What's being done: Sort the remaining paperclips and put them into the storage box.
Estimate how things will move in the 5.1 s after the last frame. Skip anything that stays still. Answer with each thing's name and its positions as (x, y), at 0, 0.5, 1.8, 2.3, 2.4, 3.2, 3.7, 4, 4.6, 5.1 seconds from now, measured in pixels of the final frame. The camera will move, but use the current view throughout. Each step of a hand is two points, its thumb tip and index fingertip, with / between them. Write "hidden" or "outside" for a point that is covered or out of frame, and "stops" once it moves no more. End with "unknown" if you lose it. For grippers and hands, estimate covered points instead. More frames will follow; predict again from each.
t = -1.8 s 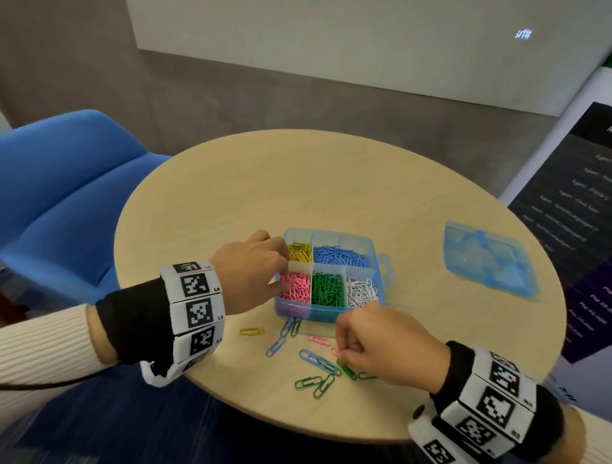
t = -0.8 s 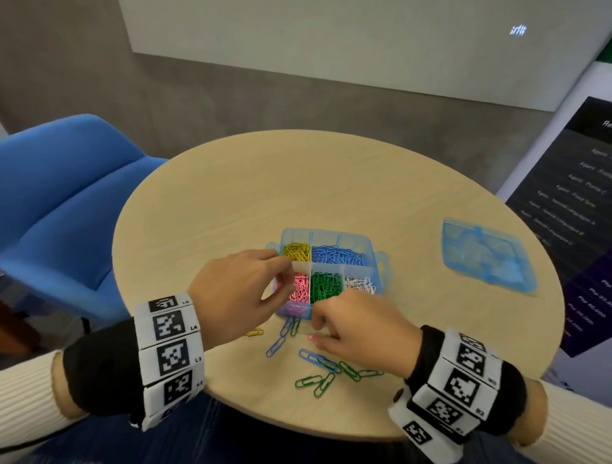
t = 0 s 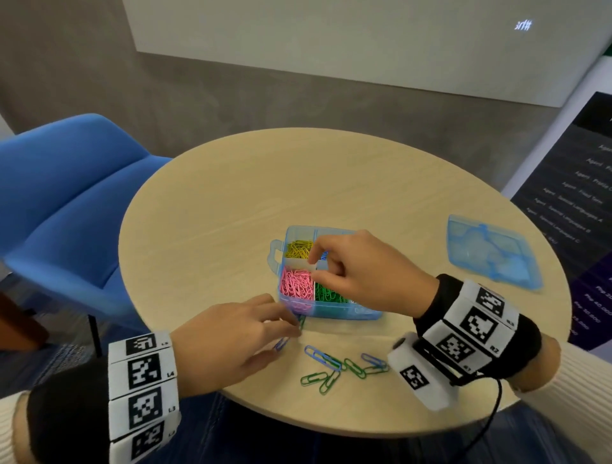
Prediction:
green paperclip: (314, 378) (314, 378) (311, 378) (315, 366) (314, 366) (296, 365) (308, 361) (310, 366) (308, 361) (316, 367)
green paperclip: (355, 368) (347, 363) (335, 364) (335, 364) (335, 364) (330, 368) hidden hidden hidden hidden
green paperclip: (376, 369) hidden (369, 356) hidden hidden hidden hidden hidden hidden hidden
green paperclip: (334, 362) (334, 362) (302, 371) (301, 362) (301, 361) (298, 348) hidden hidden hidden hidden
bunch of green and yellow paperclips: (414, 363) (414, 363) (414, 363) (414, 363) (414, 363) (414, 363) (414, 363) (414, 363) (411, 365) (413, 376)
left hand: (281, 357)/(297, 344) (288, 366)/(305, 359) (331, 392)/(304, 360) (307, 358)/(308, 356) (305, 357)/(307, 354) (292, 342)/(289, 347) (307, 353)/(305, 348) (307, 352)/(306, 351) (311, 349)/(317, 348) (322, 359)/(321, 357)
right hand: (311, 271)/(313, 271) (344, 371)/(351, 360) (372, 349)/(371, 361) (359, 322)/(361, 320) (353, 355)/(357, 349) (330, 369)/(329, 364) (324, 381)/(329, 378) (334, 285)/(342, 282) (413, 371)/(404, 353) (414, 380)/(416, 372)

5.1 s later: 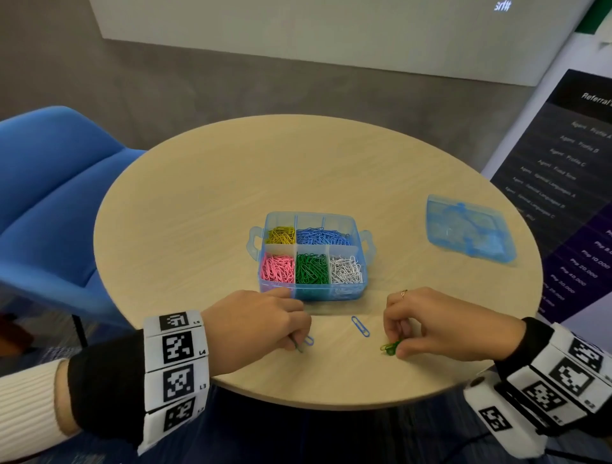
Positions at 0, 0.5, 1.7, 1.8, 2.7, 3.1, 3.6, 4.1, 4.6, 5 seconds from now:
blue paperclip: hidden (261, 332) (261, 332) (261, 332) (261, 332) (261, 332) (261, 332) (263, 338) (269, 342) (271, 340)
large blue paperclip: (308, 340) (308, 340) (308, 340) (308, 340) (308, 340) (308, 340) (308, 340) (308, 340) (295, 329) (291, 346)
bunch of green and yellow paperclips: (390, 348) (379, 337) (349, 269) (356, 262) (347, 244) hidden hidden hidden hidden hidden
left hand: (303, 339)/(302, 337) (336, 276)/(336, 265) (310, 260)/(315, 264) (300, 245)/(298, 248) (287, 240)/(293, 239) (297, 284)/(309, 258) (286, 293)/(295, 287) (252, 357)/(257, 364) (276, 340)/(275, 329) (272, 327)/(276, 326)
right hand: (393, 353)/(395, 346) (381, 345)/(387, 340) (352, 277)/(351, 274) (358, 271)/(355, 268) (349, 254)/(343, 246) (335, 252)/(327, 251) (354, 324)/(361, 331) (359, 330)/(354, 337) (302, 342)/(300, 326) (311, 342)/(312, 342)

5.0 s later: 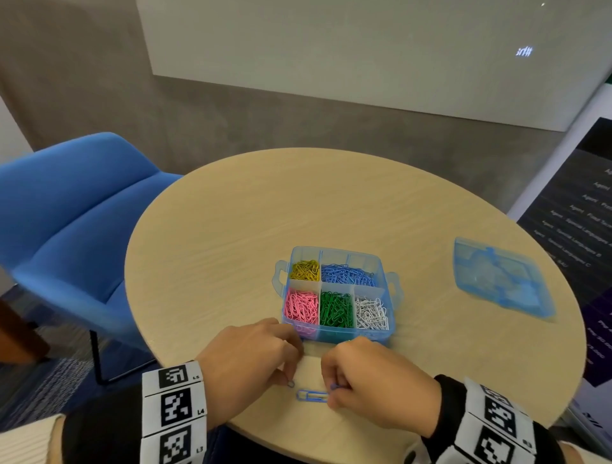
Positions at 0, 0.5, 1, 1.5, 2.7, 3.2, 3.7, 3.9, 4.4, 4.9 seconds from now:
blue paperclip: (291, 384) (287, 378) (284, 373) (291, 380) hidden hidden hidden hidden hidden hidden
blue paperclip: (293, 354) (289, 361) (284, 368) hidden hidden hidden hidden hidden hidden hidden
large blue paperclip: (314, 395) (353, 264) hidden hidden hidden hidden hidden hidden hidden hidden
left hand: (293, 370)/(297, 369) (291, 371)/(298, 372) (293, 382)/(302, 354) (297, 363)/(296, 371) (336, 261)/(348, 266) (311, 256)/(305, 234) (274, 346)/(263, 337) (266, 335)/(262, 335) (320, 235)/(313, 229) (287, 302)/(297, 285)
right hand: (333, 391)/(335, 392) (360, 267)/(368, 264) (344, 302)/(340, 291) (407, 305)/(403, 299) (446, 301)/(438, 299) (454, 308)/(444, 303) (433, 336)/(421, 315) (434, 336)/(423, 314) (440, 335)/(428, 311) (459, 322)/(447, 296)

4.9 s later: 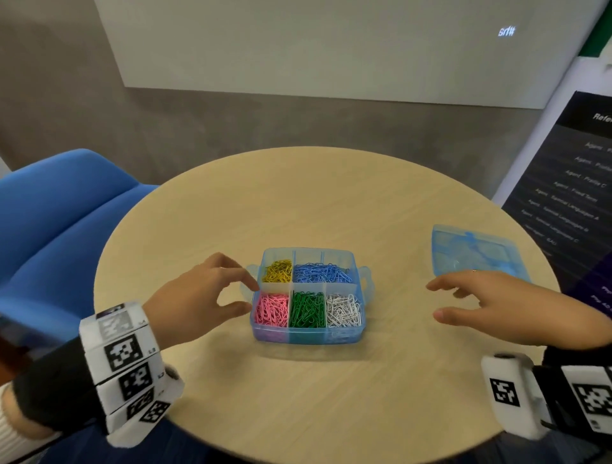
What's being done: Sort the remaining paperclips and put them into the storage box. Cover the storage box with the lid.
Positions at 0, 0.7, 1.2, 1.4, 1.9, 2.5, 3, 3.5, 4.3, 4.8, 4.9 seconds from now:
translucent blue box lid: (478, 259) (478, 259) (478, 259) (469, 260) (437, 277) (437, 257) (330, 238) (304, 288) stops
left hand: (254, 307)/(264, 288) (267, 319)/(270, 321) (266, 317)/(268, 319) (267, 318)/(265, 323) (269, 322)/(266, 326) (260, 326)/(269, 319) (239, 295)/(249, 284) (245, 287)/(247, 253) (274, 337)/(311, 247) (277, 337)/(319, 249) (280, 338)/(320, 250)
right hand: (428, 313)/(418, 287) (326, 322)/(329, 326) (384, 258)/(385, 236) (438, 271)/(454, 236) (428, 306)/(431, 274) (440, 274)/(437, 257) (379, 215)/(362, 225) (357, 265)/(348, 255) (326, 266)/(336, 246) (327, 261)/(336, 255) (327, 261)/(339, 259)

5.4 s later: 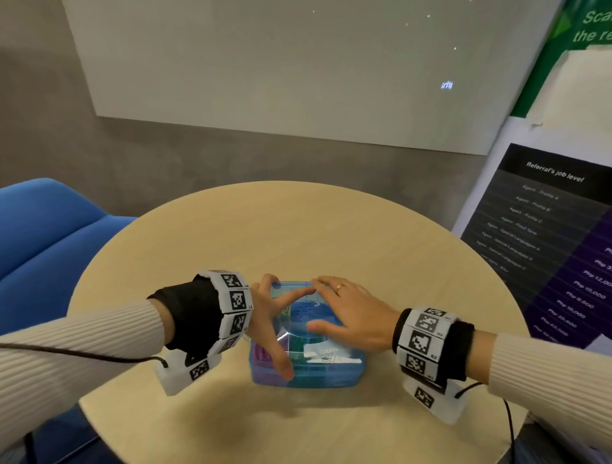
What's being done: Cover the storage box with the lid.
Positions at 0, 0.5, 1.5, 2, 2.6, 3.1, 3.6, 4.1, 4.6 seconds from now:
left hand: (293, 377)/(315, 285) (297, 381)/(308, 290) (266, 311)/(245, 335) (264, 311)/(244, 322) (272, 315)/(252, 303) (339, 366)/(348, 282) (340, 367)/(345, 279) (330, 329)/(334, 276) (264, 308)/(262, 281)
right hand: (306, 328)/(312, 275) (340, 381)/(311, 284) (345, 323)/(371, 339) (347, 323)/(366, 334) (347, 324)/(363, 335) (345, 323)/(360, 334) (345, 323)/(359, 337) (332, 378)/(329, 288) (320, 367)/(322, 287)

